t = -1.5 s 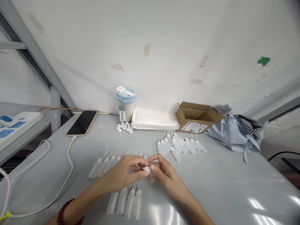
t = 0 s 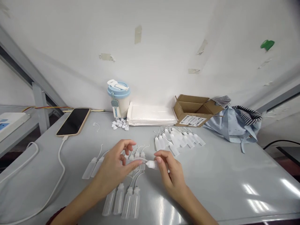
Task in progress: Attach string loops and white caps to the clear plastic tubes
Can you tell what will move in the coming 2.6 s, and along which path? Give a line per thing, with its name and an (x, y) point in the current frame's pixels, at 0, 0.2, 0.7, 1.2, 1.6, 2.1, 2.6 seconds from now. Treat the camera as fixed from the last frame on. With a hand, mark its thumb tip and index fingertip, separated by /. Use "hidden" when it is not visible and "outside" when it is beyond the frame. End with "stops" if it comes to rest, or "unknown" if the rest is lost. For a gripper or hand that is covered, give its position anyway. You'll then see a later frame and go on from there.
clear plastic tube with white cap and string: (154, 164) (153, 163) (150, 164) (150, 163) (157, 156) (189, 131) (189, 137)
left hand: (143, 162)/(138, 150) (147, 166)/(142, 169) (145, 167)/(144, 170) (144, 163)/(136, 180) (142, 166)/(141, 175) (132, 142)/(128, 152) (128, 129)/(130, 131)
right hand: (159, 159)/(154, 158) (156, 162)/(152, 159) (152, 162)/(148, 163) (153, 165)/(145, 162) (163, 149)/(157, 154) (193, 131)/(190, 130) (184, 134)/(183, 135)

